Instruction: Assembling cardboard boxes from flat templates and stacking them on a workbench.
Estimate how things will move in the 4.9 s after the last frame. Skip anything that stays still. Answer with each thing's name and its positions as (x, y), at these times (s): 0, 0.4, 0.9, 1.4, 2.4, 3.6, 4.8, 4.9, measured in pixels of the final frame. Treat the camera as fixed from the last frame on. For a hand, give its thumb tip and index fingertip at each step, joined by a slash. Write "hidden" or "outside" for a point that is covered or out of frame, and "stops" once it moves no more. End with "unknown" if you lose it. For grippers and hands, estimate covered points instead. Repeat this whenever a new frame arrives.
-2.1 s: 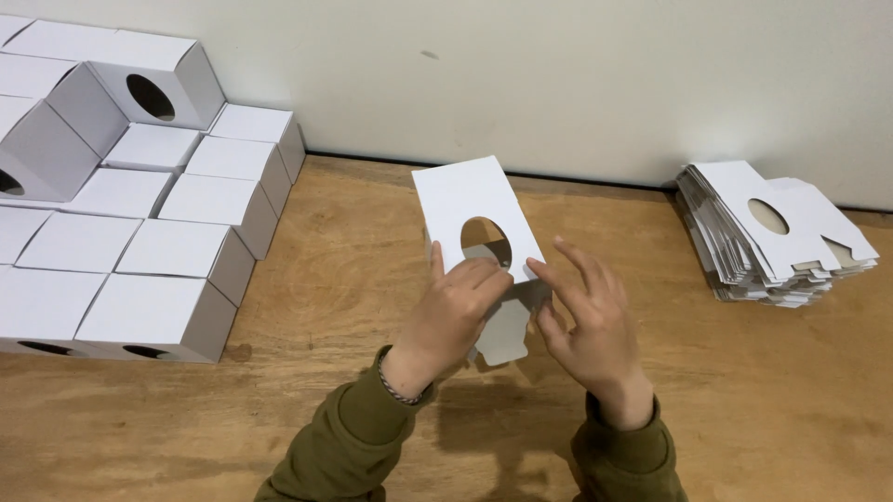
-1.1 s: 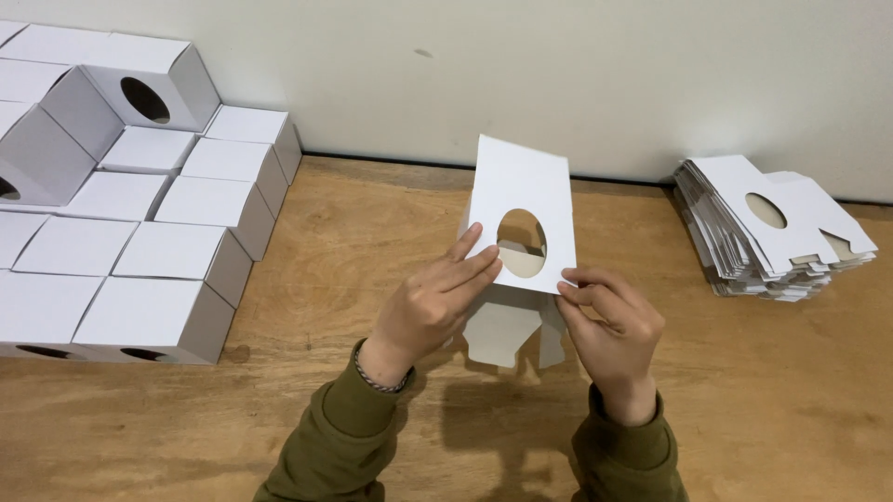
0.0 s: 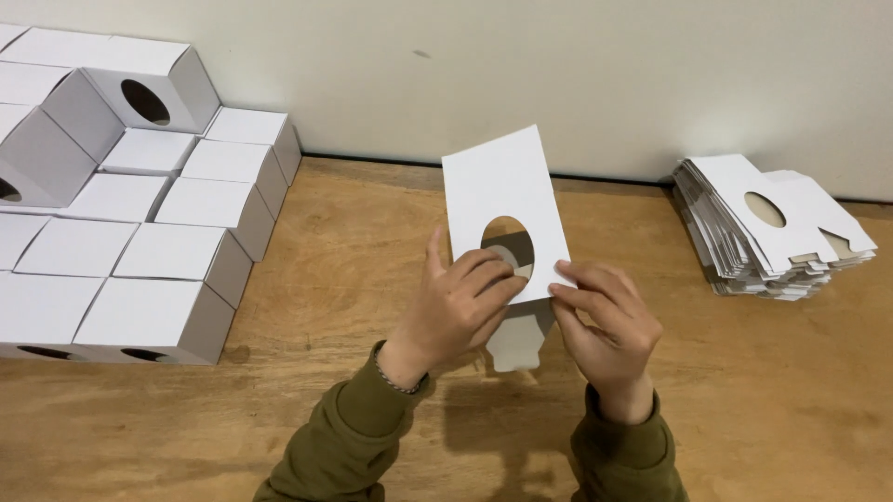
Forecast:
white cardboard box with oval window: (505, 244) (502, 266) (499, 277) (508, 291) (509, 294) (499, 325) (485, 292) (492, 291)
left hand: (513, 293)/(524, 283) (493, 277)/(492, 241) (513, 319)/(502, 259) (492, 299)/(498, 253) (512, 359)/(536, 300) (504, 348)/(520, 304) (502, 328)/(505, 272) (518, 336)/(516, 279)
right hand: (552, 276)/(553, 287) (558, 295)/(546, 281) (518, 331)/(545, 278) (553, 320)/(568, 280) (561, 322)/(577, 316) (549, 315)/(567, 338) (531, 316)/(550, 302) (517, 334)/(548, 272)

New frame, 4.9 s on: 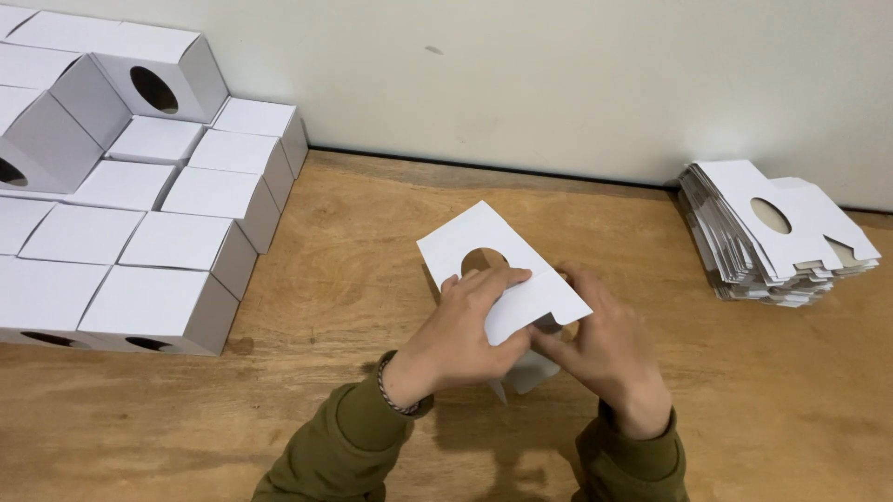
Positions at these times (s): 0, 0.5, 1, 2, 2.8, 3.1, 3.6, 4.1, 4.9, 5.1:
white cardboard box with oval window: (502, 289) (512, 301) (512, 310) (493, 303) (499, 295) (470, 252) (474, 245) (492, 255) (506, 252) (503, 242)
left hand: (528, 334)/(527, 278) (537, 325)/(533, 276) (521, 318)/(521, 273) (540, 348)/(524, 290) (508, 285)/(493, 246) (471, 265)/(451, 214) (474, 272)/(449, 213) (496, 273)/(472, 228) (514, 289)/(473, 224) (472, 265)/(436, 223)
right hand: (525, 333)/(557, 272) (511, 340)/(547, 261) (577, 345)/(569, 304) (551, 322)/(550, 313) (525, 374)/(521, 354) (545, 330)/(537, 345) (517, 310)/(518, 306) (496, 321)/(506, 315) (527, 313)/(558, 324) (556, 299)/(553, 323)

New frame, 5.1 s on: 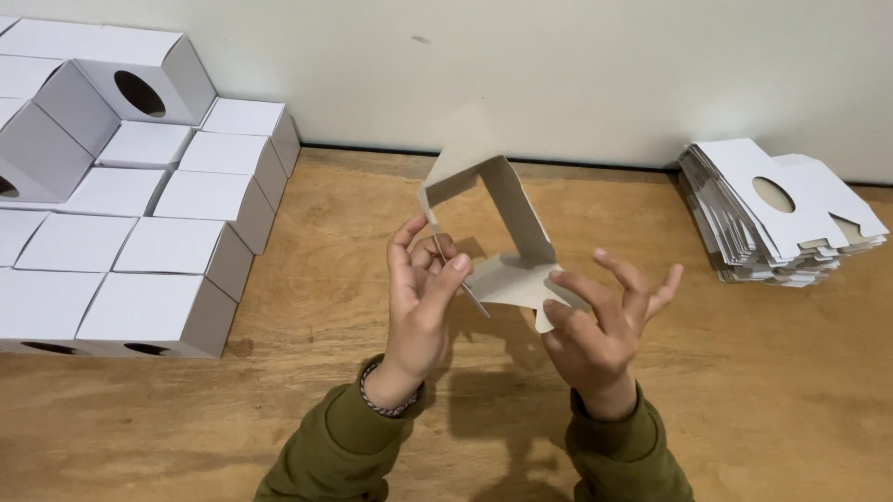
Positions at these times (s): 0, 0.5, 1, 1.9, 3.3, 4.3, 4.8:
white cardboard box with oval window: (491, 234) (497, 258) (500, 255) (576, 227) (525, 259) (505, 312) (531, 249)
left hand: (459, 259)/(423, 218) (453, 262)/(473, 255) (499, 331)/(491, 260) (510, 270)/(528, 280) (509, 287)/(491, 282) (491, 307)/(487, 314) (490, 311)/(482, 211)
right hand: (548, 290)/(545, 315) (533, 307)/(534, 303) (509, 320)/(506, 306) (556, 272)/(560, 298) (532, 302)/(557, 306) (555, 322)/(549, 288) (547, 283)/(552, 289)

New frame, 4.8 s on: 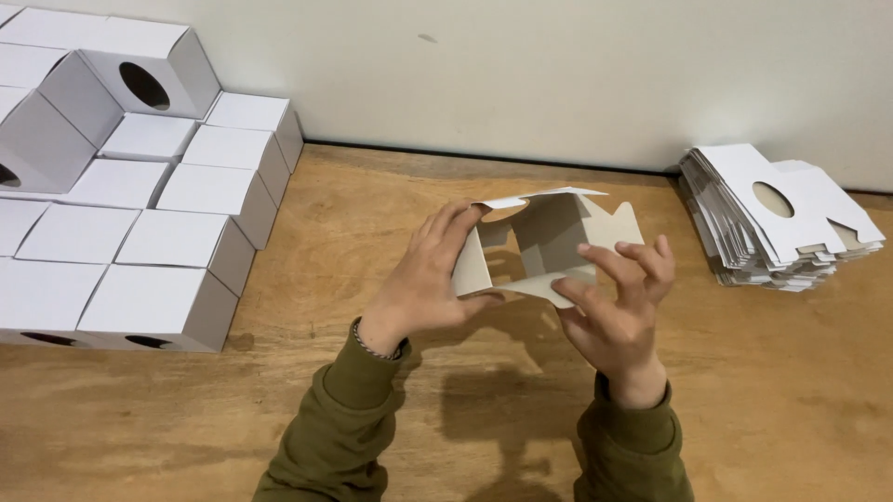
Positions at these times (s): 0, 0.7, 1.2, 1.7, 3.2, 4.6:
white cardboard box with oval window: (537, 248) (515, 250) (519, 256) (546, 260) (540, 235) (515, 216)
left hand: (495, 309)/(489, 210) (487, 322)/(502, 233) (502, 314)/(495, 270) (522, 340)/(533, 309) (503, 263)/(477, 265) (478, 254)/(461, 253)
right hand: (551, 283)/(557, 288) (519, 304)/(501, 301) (537, 305)/(521, 287) (542, 311)/(540, 293) (529, 273)/(516, 266) (535, 254)/(526, 243)

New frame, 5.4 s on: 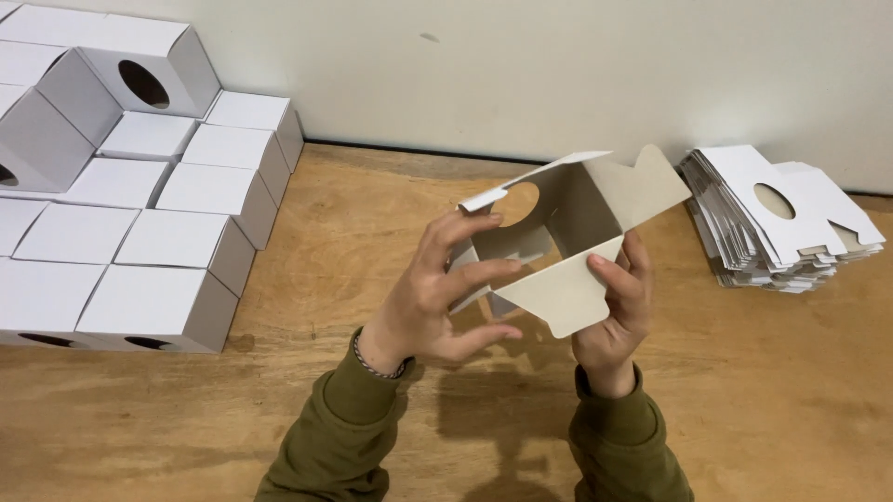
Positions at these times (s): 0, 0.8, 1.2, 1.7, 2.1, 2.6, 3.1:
white cardboard box with oval window: (551, 237) (547, 330) (550, 345) (537, 363) (523, 359) (506, 344) (505, 343)
left hand: (525, 337)/(522, 269) (515, 325)/(506, 212) (527, 324)/(524, 237) (532, 346)/(543, 290) (517, 355)/(539, 291) (516, 372)/(548, 280) (524, 373)/(555, 286)
right hand: (574, 289)/(594, 262) (587, 331)/(586, 320) (642, 346)/(621, 319) (584, 316)/(603, 285) (588, 383)/(548, 359) (539, 392)/(527, 361) (536, 364)/(544, 366)

